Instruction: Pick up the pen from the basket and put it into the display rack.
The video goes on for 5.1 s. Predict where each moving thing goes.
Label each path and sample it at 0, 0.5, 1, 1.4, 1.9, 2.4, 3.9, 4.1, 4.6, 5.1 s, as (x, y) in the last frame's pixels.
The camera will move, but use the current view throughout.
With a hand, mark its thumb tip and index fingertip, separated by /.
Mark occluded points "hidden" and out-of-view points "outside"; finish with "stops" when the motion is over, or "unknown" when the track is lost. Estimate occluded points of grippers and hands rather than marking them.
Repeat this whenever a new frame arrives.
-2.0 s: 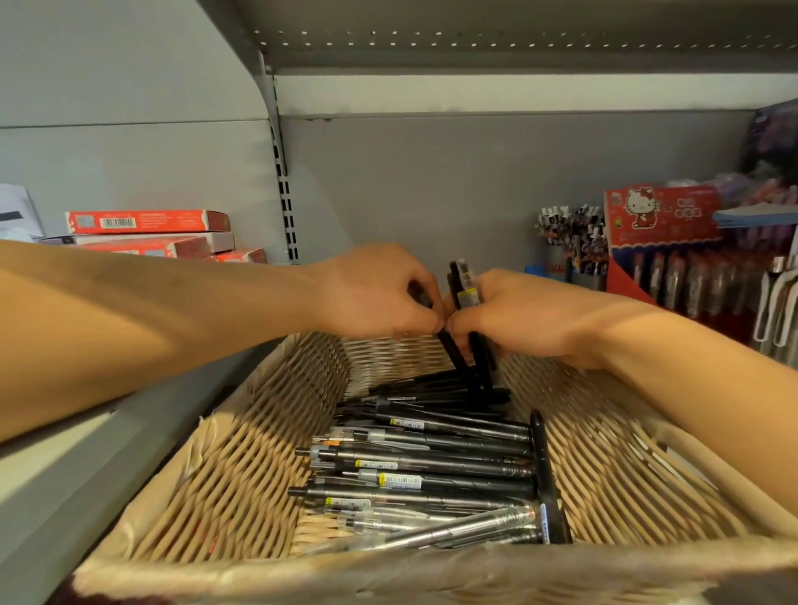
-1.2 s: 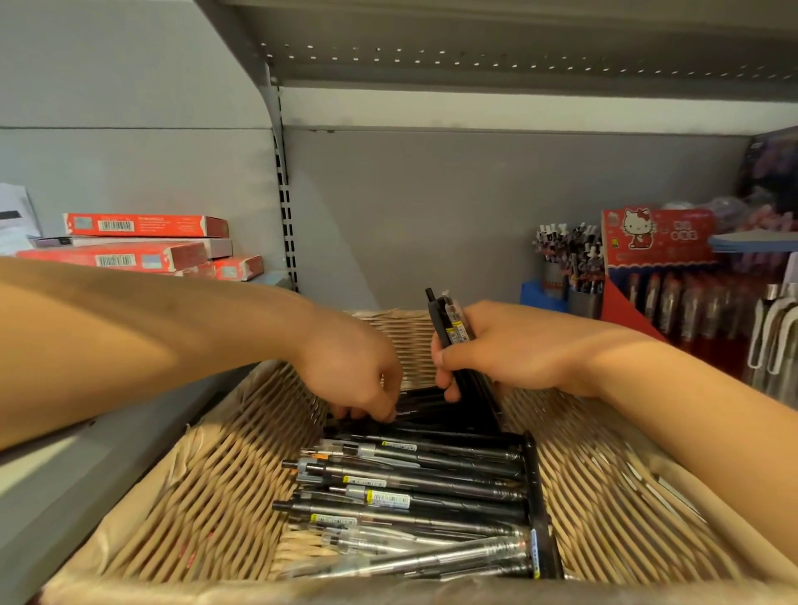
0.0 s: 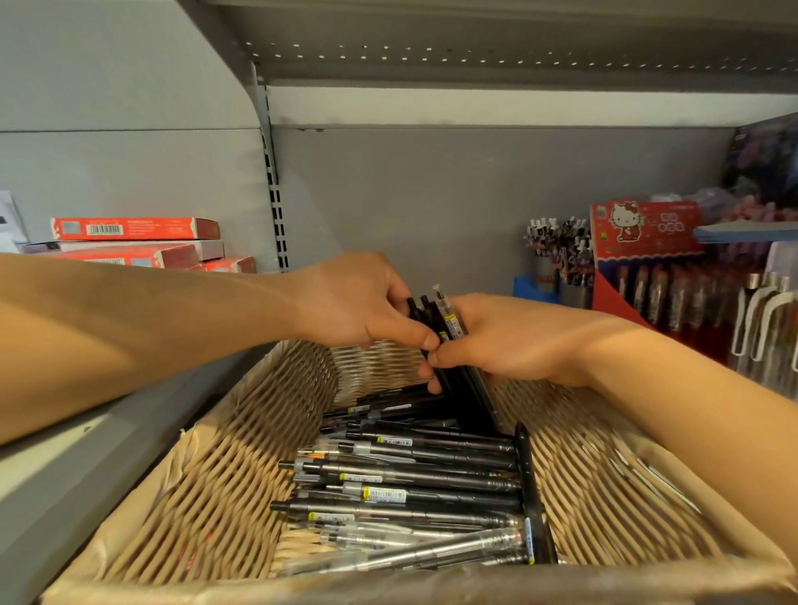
bunch of pens: (455, 353) (449, 353) (444, 356) (451, 350) (464, 342) (459, 337) (455, 341) (453, 344) (458, 344) (465, 344)
black pen: hidden hidden (400, 411) (415, 358) (431, 346) hidden hidden hidden hidden hidden
left hand: (443, 337)/(407, 344) (366, 412)/(366, 410) (365, 410)/(360, 421) (394, 336)/(387, 349) (431, 271)/(415, 306) (377, 394)/(404, 370) (393, 417)/(423, 401) (381, 409)/(414, 398) (398, 378)/(406, 381) (428, 335)/(441, 301)
right hand: (428, 358)/(417, 363) (418, 377)/(408, 364) (415, 384)/(430, 396) (413, 373)/(416, 371) (413, 341)/(410, 329) (422, 341)/(424, 345) (424, 361)/(435, 356) (421, 363)/(433, 361) (431, 371)/(433, 357) (430, 364)/(429, 343)

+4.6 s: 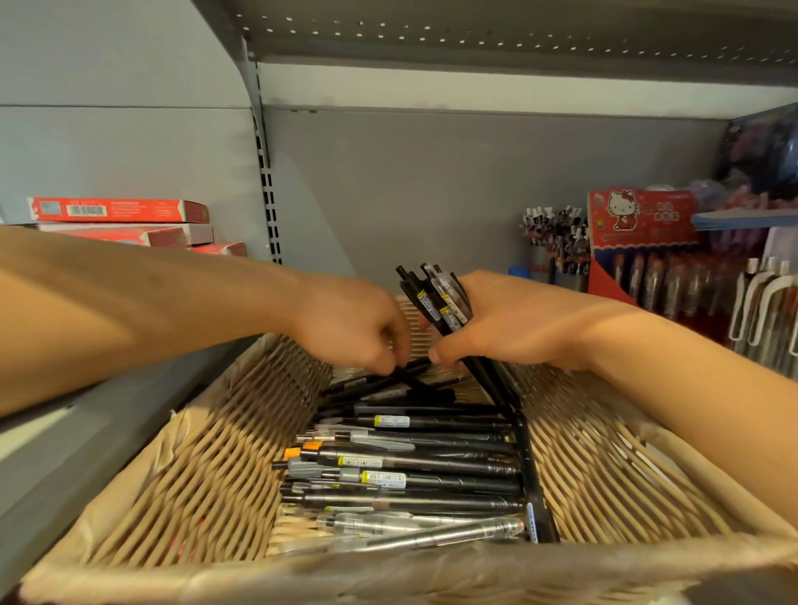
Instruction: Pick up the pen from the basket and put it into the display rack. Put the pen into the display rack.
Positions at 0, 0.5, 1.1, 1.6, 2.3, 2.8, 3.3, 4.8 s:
bunch of pens: (456, 329) (463, 329) (449, 337) (460, 298) (313, 197) outside outside hidden
left hand: (395, 365)/(402, 368) (426, 320)/(439, 286) (386, 397)/(380, 399) (427, 284)/(434, 285) outside outside unknown
right hand: (428, 357)/(431, 342) (428, 350)/(426, 328) (424, 363)/(424, 349) (420, 322)/(402, 283) (219, 180)/(232, 133) outside unknown

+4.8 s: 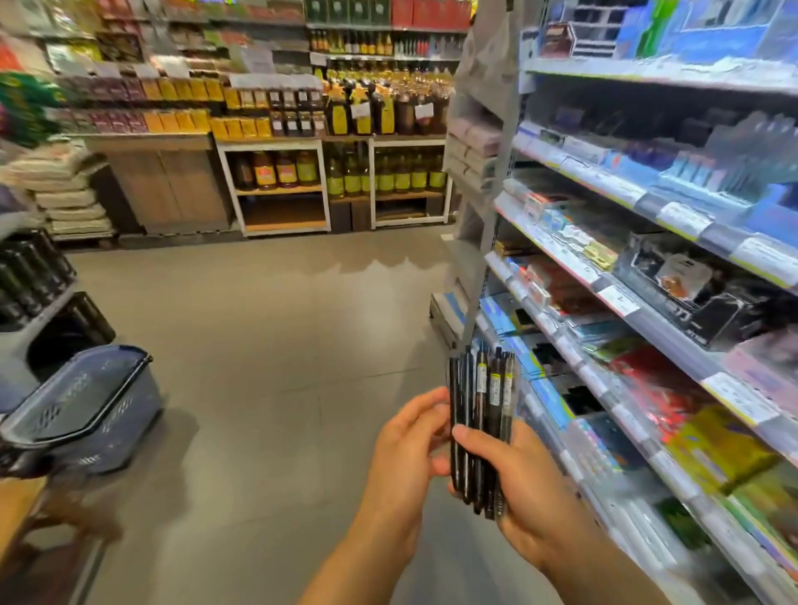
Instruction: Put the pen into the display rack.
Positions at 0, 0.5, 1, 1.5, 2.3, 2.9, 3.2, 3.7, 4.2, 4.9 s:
bunch of pens: (481, 427) (439, 300) (454, 210) (515, 135) outside outside outside outside stops
black pen: hidden hidden (439, 206) (492, 126) outside outside outside outside hidden hidden
left hand: (444, 416)/(463, 397) (424, 295)/(428, 283) (441, 203)/(446, 199) (494, 119)/(499, 117) outside outside outside outside outside outside
right hand: (450, 433)/(439, 419) (424, 308)/(416, 293) (442, 216)/(437, 206) (498, 138)/(500, 135) (552, 2)/outside outside outside outside outside outside

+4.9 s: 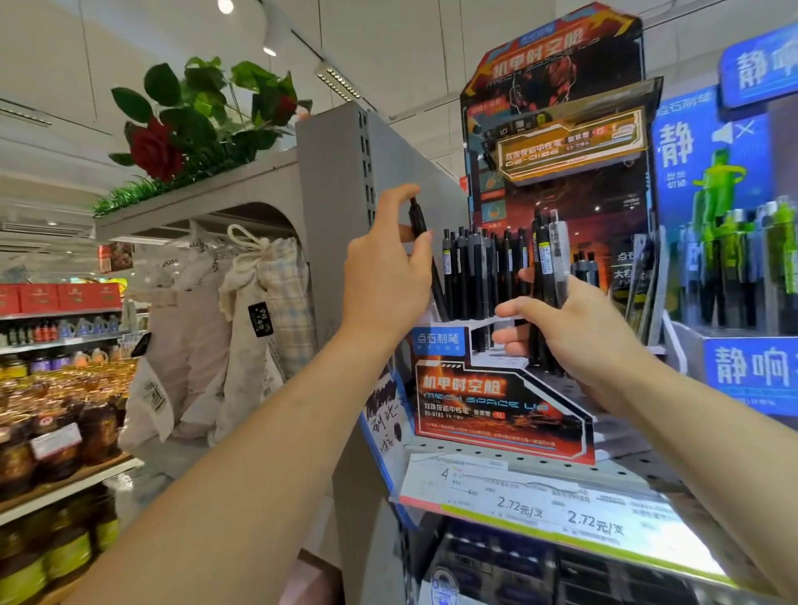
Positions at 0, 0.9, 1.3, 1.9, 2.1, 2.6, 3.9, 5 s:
bunch of pens: (549, 284) (536, 295) (527, 293) (543, 287) (542, 290) (538, 291) (552, 284) (539, 291)
black pen: (429, 259) (445, 267) hidden hidden hidden hidden hidden hidden
black pen: hidden hidden (477, 280) (432, 257) (444, 260) (456, 268) hidden hidden
black pen: hidden hidden hidden hidden hidden hidden (445, 253) (468, 265)
left hand: (426, 227)/(416, 183) (454, 270)/(443, 207) (478, 260)/(462, 235) (417, 228)/(405, 178) (435, 228)/(431, 187) (458, 278)/(458, 221) (442, 231)/(419, 178) (470, 263)/(474, 203)
right hand: (512, 294)/(516, 278) (509, 311)/(511, 303) (503, 315)/(503, 313) (518, 300)/(509, 289) (519, 298)/(517, 299) (512, 297)/(510, 296) (521, 278)/(518, 279) (512, 285)/(511, 291)

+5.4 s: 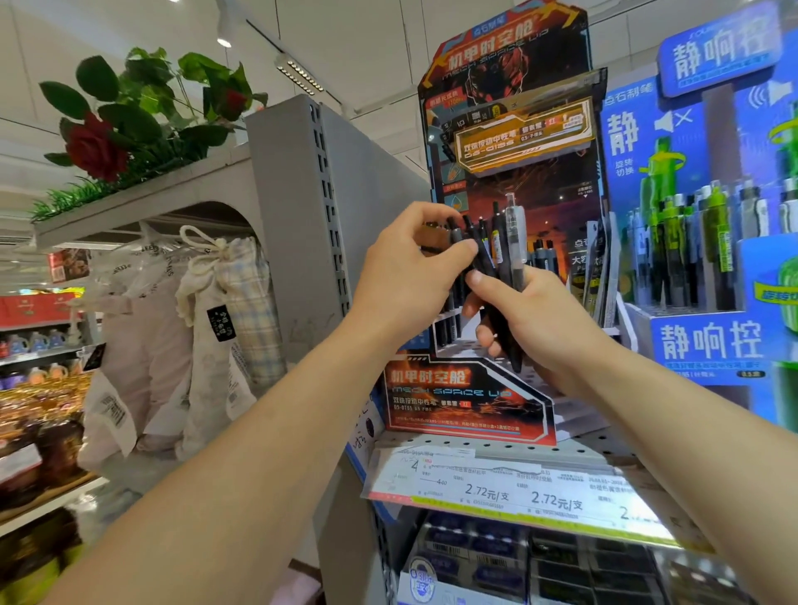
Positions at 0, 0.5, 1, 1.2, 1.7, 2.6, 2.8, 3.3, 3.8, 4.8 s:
bunch of pens: (504, 277) (496, 272) (500, 278) (497, 279) (486, 279) (497, 270) (494, 279) (487, 283) (483, 278) hidden
black pen: (474, 268) (391, 238) (392, 254) (402, 262) hidden hidden hidden hidden hidden hidden
black pen: hidden hidden hidden hidden hidden (382, 240) (373, 260) (399, 254) (410, 258) hidden
left hand: (470, 234)/(464, 214) (374, 186)/(357, 159) (383, 204)/(381, 183) (411, 249)/(400, 209) (420, 269)/(397, 202) (352, 211)/(332, 199) (359, 219)/(332, 191) (387, 216)/(387, 181) (414, 262)/(414, 200) (367, 225)/(350, 183)
right hand: (466, 268)/(464, 288) (467, 268)/(466, 296) (482, 271)/(483, 291) (482, 295)/(487, 306) (461, 283)/(462, 300) (479, 267)/(456, 273) (484, 262)/(468, 271) (479, 288)/(466, 297) (469, 286)/(452, 283) (472, 272)/(453, 283)

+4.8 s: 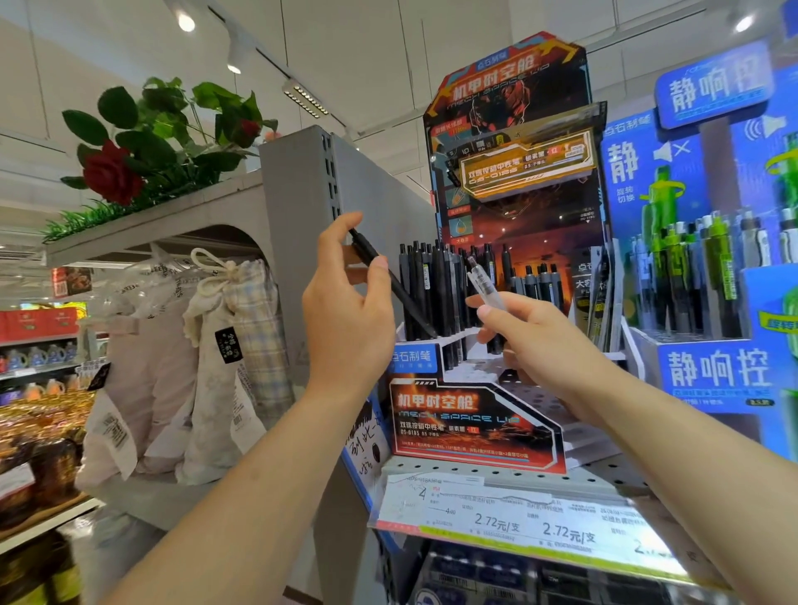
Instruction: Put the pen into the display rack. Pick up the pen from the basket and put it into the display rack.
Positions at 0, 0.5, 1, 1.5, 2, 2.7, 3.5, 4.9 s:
black pen: (393, 282) (435, 285) hidden hidden hidden hidden hidden hidden
clear gray pen: (491, 297) (496, 297) (510, 280) (398, 277) (370, 289) (390, 291) hidden hidden
left hand: (375, 252)/(360, 212) (437, 280)/(439, 230) (455, 351)/(369, 298) (449, 364)/(407, 337) (451, 365)/(399, 338) (524, 421)/(488, 365) unknown
right hand: (479, 298)/(459, 308) (494, 300)/(476, 295) (508, 268)/(547, 196) (403, 270)/(405, 190) (395, 308)/(390, 234) outside unknown

